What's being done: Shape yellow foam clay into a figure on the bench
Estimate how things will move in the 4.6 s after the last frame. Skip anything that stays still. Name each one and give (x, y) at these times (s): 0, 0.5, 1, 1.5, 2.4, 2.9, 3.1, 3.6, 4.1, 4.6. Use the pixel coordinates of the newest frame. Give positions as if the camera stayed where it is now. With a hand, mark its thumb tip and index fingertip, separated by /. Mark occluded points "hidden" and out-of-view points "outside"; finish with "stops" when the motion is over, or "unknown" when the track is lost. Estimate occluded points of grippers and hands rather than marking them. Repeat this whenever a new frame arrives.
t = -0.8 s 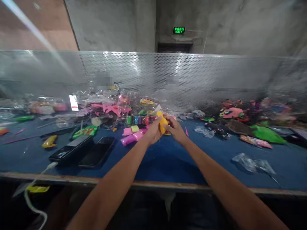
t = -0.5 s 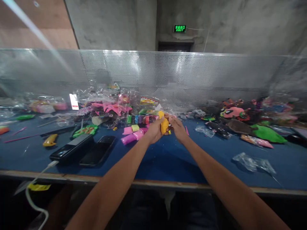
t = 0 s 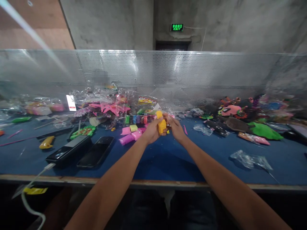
yellow foam clay figure: (162, 123) (162, 124) (162, 124) (164, 120) (168, 117) (173, 120) (173, 121) (171, 123) (171, 124) (169, 118)
left hand: (164, 116)/(168, 115) (164, 115)/(171, 118) (164, 115)/(170, 117) (164, 115)/(166, 115) (171, 121)/(164, 117) (168, 119)/(170, 123) (167, 118)/(169, 124) (166, 121)/(169, 125) (170, 121)/(167, 130) (162, 117)/(168, 123)
right hand: (167, 116)/(163, 121) (163, 119)/(166, 126) (162, 119)/(165, 125) (168, 115)/(166, 120) (168, 116)/(166, 117) (168, 118)/(165, 117) (167, 119)/(163, 117) (165, 122)/(159, 120) (163, 128)/(162, 128) unknown

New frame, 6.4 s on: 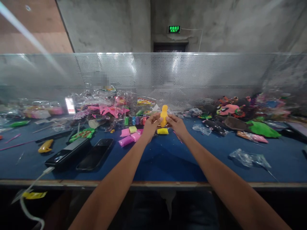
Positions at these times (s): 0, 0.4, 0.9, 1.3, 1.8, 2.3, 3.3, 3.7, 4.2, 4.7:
yellow foam clay figure: (164, 116) (164, 117) (163, 117) (163, 117) (164, 118) (160, 116) (157, 117) (159, 116) stops

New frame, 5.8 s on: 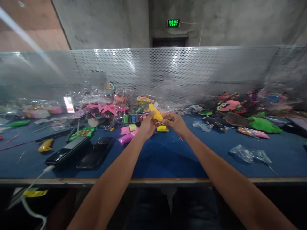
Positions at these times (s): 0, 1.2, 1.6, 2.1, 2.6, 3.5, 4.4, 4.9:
yellow foam clay figure: (156, 113) (152, 116) stops
left hand: (155, 109)/(158, 112) (153, 109)/(154, 113) (150, 108)/(152, 114) (149, 108)/(151, 113) (149, 107)/(150, 113) (151, 107)/(152, 113) (153, 108)/(154, 113) (150, 110)/(152, 114)
right hand: (161, 120)/(162, 118) (157, 121)/(157, 120) (157, 124)/(156, 118) (158, 122)/(156, 120) (158, 120)/(158, 120) (159, 120)/(159, 121) (158, 121)/(159, 128) (157, 121)/(159, 122)

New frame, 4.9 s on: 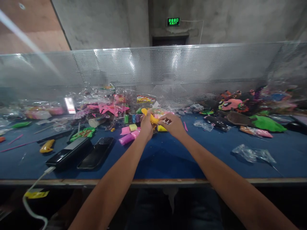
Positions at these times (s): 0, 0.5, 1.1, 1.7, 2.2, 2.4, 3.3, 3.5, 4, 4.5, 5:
yellow foam clay figure: (151, 117) (150, 116) (154, 116) (160, 118) (160, 119) (159, 117) (157, 113) (158, 113) (159, 114) (159, 119) (159, 120)
left hand: (150, 110)/(152, 114) (150, 112)/(151, 114) (154, 111)/(156, 112) (159, 111)/(163, 116) (160, 112)/(163, 120) (158, 111)/(161, 115) (158, 112)/(158, 110) (160, 113)/(159, 111) (156, 110)/(160, 113) (156, 111)/(161, 116) (157, 112)/(163, 120)
right hand: (157, 121)/(159, 122) (155, 123)/(156, 120) (159, 119)/(159, 117) (158, 122)/(157, 118) (158, 124)/(156, 121) (158, 122)/(158, 114) (163, 117)/(163, 111) (162, 118)/(162, 114) (161, 119)/(160, 115) (159, 123)/(157, 118) (159, 123)/(157, 120)

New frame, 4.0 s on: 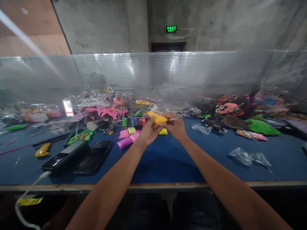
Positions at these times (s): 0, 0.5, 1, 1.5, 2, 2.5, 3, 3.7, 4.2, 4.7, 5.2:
yellow foam clay figure: (158, 118) (157, 122) (158, 123) (157, 117) (158, 115) (156, 116) (153, 118) (152, 117) (153, 118) (154, 117) (145, 117)
left hand: (155, 114)/(158, 117) (155, 114)/(160, 119) (156, 116)/(162, 123) (157, 115)/(157, 116) (163, 119)/(158, 113) (158, 116)/(157, 114) (153, 119)/(155, 111) (156, 116)/(153, 115) (154, 113)/(154, 115) (156, 115)/(154, 113) (144, 110)/(147, 110)
right hand: (159, 123)/(159, 118) (158, 127)/(156, 121) (158, 126)/(156, 123) (163, 118)/(162, 116) (163, 118)/(163, 114) (159, 124)/(160, 117) (160, 120)/(161, 123) (162, 121)/(164, 123) (163, 119)/(164, 120) (164, 118)/(166, 122) (165, 124)/(164, 126)

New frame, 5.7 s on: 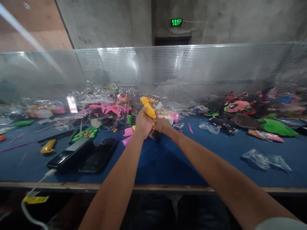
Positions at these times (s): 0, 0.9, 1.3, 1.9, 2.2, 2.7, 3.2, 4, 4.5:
yellow foam clay figure: (148, 108) (158, 117) (158, 113) (159, 127) (159, 128) (159, 130) stops
small lump of yellow foam clay: (155, 124) (178, 120) (175, 119) (171, 122) (168, 124) (167, 120) (181, 118) (176, 135) (176, 135)
tiny pinch of yellow foam clay: hidden hidden hidden hidden hidden hidden (153, 112) (161, 118) (165, 118)
left hand: (146, 105)/(150, 100) (157, 113)/(161, 114) (162, 116)/(159, 113) (169, 125)/(167, 116) (169, 125)/(166, 123) (171, 121)/(166, 122) (157, 111)/(155, 108) (166, 116)/(161, 115) (169, 119)/(165, 118)
right hand: (152, 125)/(155, 125) (174, 107)/(177, 119) (170, 116)/(170, 118) (168, 115)/(170, 122) (164, 117)/(169, 126) (163, 116)/(167, 121) (177, 112)/(181, 118) (164, 122)/(160, 116) (164, 119)/(166, 122)

